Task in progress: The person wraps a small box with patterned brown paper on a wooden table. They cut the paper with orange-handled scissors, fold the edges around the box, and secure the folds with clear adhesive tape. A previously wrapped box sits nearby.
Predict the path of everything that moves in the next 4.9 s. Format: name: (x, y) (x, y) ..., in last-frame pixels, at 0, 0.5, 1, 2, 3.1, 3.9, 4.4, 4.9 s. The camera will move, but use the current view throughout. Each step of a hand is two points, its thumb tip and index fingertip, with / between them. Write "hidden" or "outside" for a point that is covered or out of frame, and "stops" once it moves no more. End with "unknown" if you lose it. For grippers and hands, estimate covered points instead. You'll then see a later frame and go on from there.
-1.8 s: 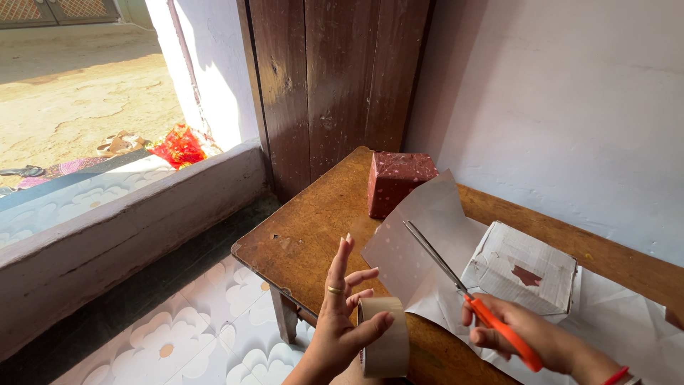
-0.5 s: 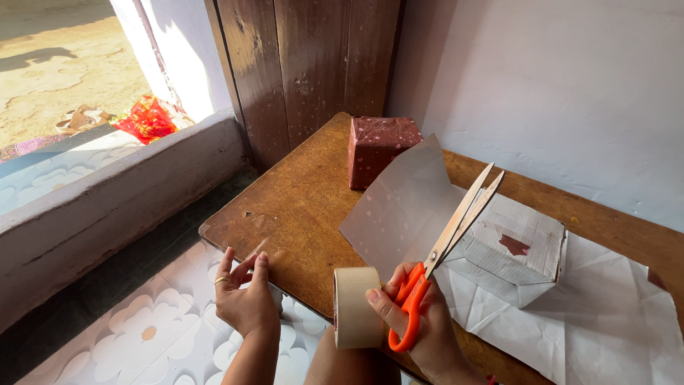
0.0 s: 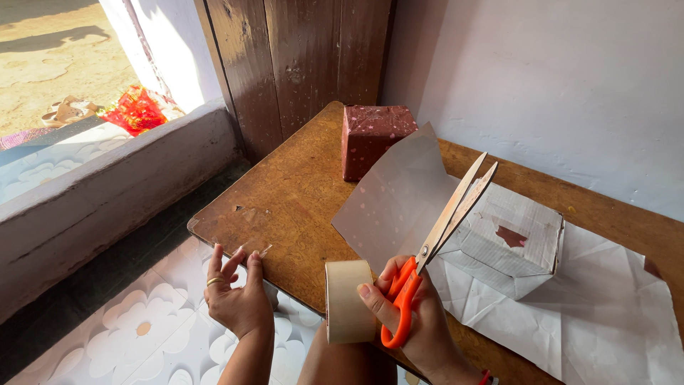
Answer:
orange-handled scissors: (421, 257) (421, 258) (668, 263) (527, 150) (359, 97) (442, 124) (440, 161) (457, 158)
roll of clear tape: (351, 302) (345, 301) (478, 271) (522, 184) stops
patterned brown wrapping paper sheet: (492, 305) (492, 305) (492, 305) (447, 234) (411, 205) (424, 204) (429, 215) (440, 219)
wrapped brown gift box: (376, 139) (376, 139) (376, 139) (376, 139) (380, 120) (394, 111) stops
left hand: (257, 254)/(222, 246) (253, 254)/(197, 254) (310, 244)/(257, 227) (374, 216)/(355, 204) (383, 221)/(376, 211) (386, 219)/(384, 207) (391, 218)/(390, 207) (381, 210)/(382, 208)
right hand: (366, 291)/(384, 282) (364, 293)/(381, 282) (516, 271)/(545, 263) (545, 172)/(542, 158) (369, 124)/(376, 101) (470, 148)/(456, 129) (463, 173)/(455, 154) (506, 225)/(511, 191)

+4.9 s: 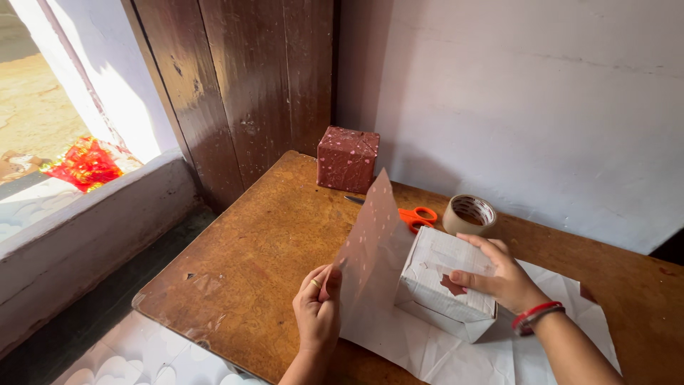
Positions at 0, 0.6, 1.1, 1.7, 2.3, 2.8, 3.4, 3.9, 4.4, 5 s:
patterned brown wrapping paper sheet: (387, 283) (417, 288) (420, 290) (417, 290) (415, 303) (410, 316) (418, 314) stops
small white cardboard box: (449, 283) (450, 308) (456, 317) stops
left hand: (335, 271)/(338, 267) (404, 351)/(419, 305) (413, 373)/(432, 325) (413, 369)/(430, 330) (373, 366)/(388, 338) (344, 369)/(351, 356) (420, 317)/(417, 278) (446, 338)/(427, 290) (465, 382)/(423, 288) (471, 384)/(421, 288)
right hand: (456, 276)/(459, 238) (427, 297)/(436, 249) (462, 281)/(454, 243) (463, 284)/(438, 266) (463, 286)/(437, 269) (461, 286)/(436, 269) (462, 288)/(436, 269) (468, 285)/(446, 269) (471, 278)/(457, 270) (456, 287)/(451, 253)

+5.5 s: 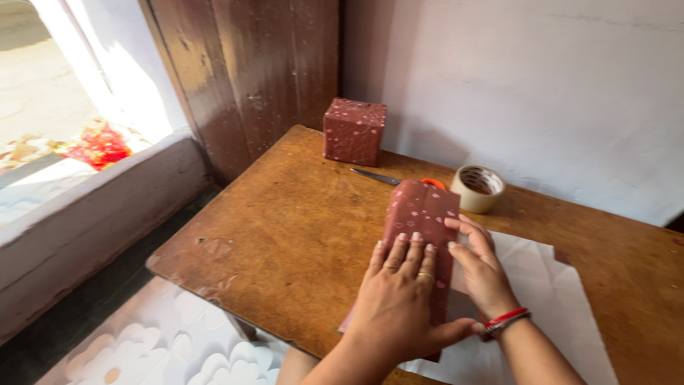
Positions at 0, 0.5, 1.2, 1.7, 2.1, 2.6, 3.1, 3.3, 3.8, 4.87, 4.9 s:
piece of clear tape: hidden (161, 276) (160, 287) (318, 233) (459, 250) (471, 254) (471, 243) (465, 240) (465, 240) (457, 245) (457, 245)
left hand: (478, 333)/(423, 245) (200, 246)/(186, 243) (154, 286)/(157, 296) (310, 240)/(312, 235) (453, 254)/(446, 248) (462, 247)/(457, 247) (464, 245)/(455, 244) (462, 242)/(455, 240) (447, 243)/(459, 210) (462, 323)/(433, 214) (462, 324)/(433, 214)
right hand: (454, 245)/(446, 224) (454, 248)/(442, 232) (451, 244)/(439, 230) (447, 246)/(445, 221) (454, 245)/(463, 216) (465, 239)/(469, 222) (487, 229)/(476, 229) (475, 237)/(468, 238) (488, 240)/(478, 241) (471, 248)/(475, 243) (471, 247)/(475, 243)

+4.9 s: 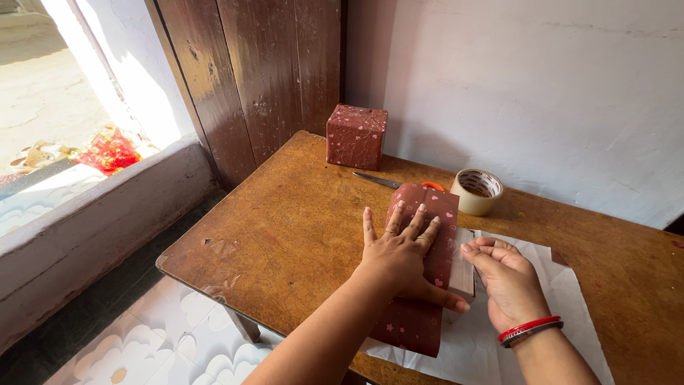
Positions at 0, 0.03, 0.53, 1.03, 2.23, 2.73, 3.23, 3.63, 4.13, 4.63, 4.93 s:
right hand: (469, 250)/(474, 245) (469, 249)/(473, 245) (463, 248)/(471, 245) (454, 250)/(460, 253) (450, 252)/(478, 243) (451, 240)/(485, 236) (457, 260)/(487, 238) (445, 247)/(478, 235) (450, 245)/(475, 236) (452, 251)/(473, 241) (452, 257)/(478, 240)

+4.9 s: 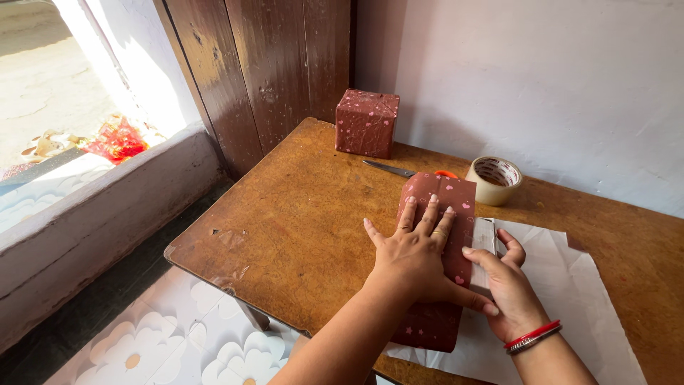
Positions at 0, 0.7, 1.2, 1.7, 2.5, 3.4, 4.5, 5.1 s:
left hand: (485, 322)/(445, 208) (488, 319)/(445, 207) (490, 317)/(445, 208) (491, 312)/(438, 205) (528, 319)/(463, 234) (525, 320)/(458, 230) (516, 319)/(461, 242) (522, 322)/(463, 235)
right hand: (471, 248)/(498, 230) (481, 246)/(496, 237) (488, 248)/(492, 230) (501, 234)/(462, 232) (487, 250)/(486, 223) (500, 229)/(454, 234) (497, 230)/(454, 235) (499, 236)/(462, 232)

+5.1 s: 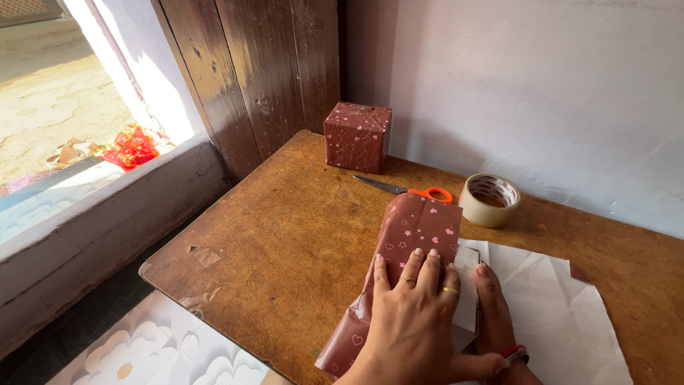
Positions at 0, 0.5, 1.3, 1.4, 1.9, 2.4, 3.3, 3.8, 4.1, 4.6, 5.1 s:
patterned brown wrapping paper sheet: (413, 283) (412, 286) (499, 316) (501, 318) (494, 310) (445, 298) (434, 300) (442, 302) (441, 302) (443, 302) (439, 295)
left hand: (503, 370)/(443, 266) (498, 363)/(449, 258) (487, 343)/(454, 255) (487, 343)/(454, 255) (481, 341)/(453, 256) (433, 281)/(443, 261) (435, 256)/(425, 265) (439, 258)/(444, 274) (435, 269)/(428, 285) (435, 277)/(429, 285) (424, 274)/(424, 283)
right hand: (485, 267)/(449, 260) (498, 273)/(500, 265) (612, 348)/(646, 359) (622, 344)/(643, 356) (541, 269)/(537, 282) (469, 245)/(469, 260) (481, 253)/(473, 244) (471, 232)/(466, 211) (472, 223)/(466, 203) (486, 243)/(457, 244) (491, 197)/(477, 196)

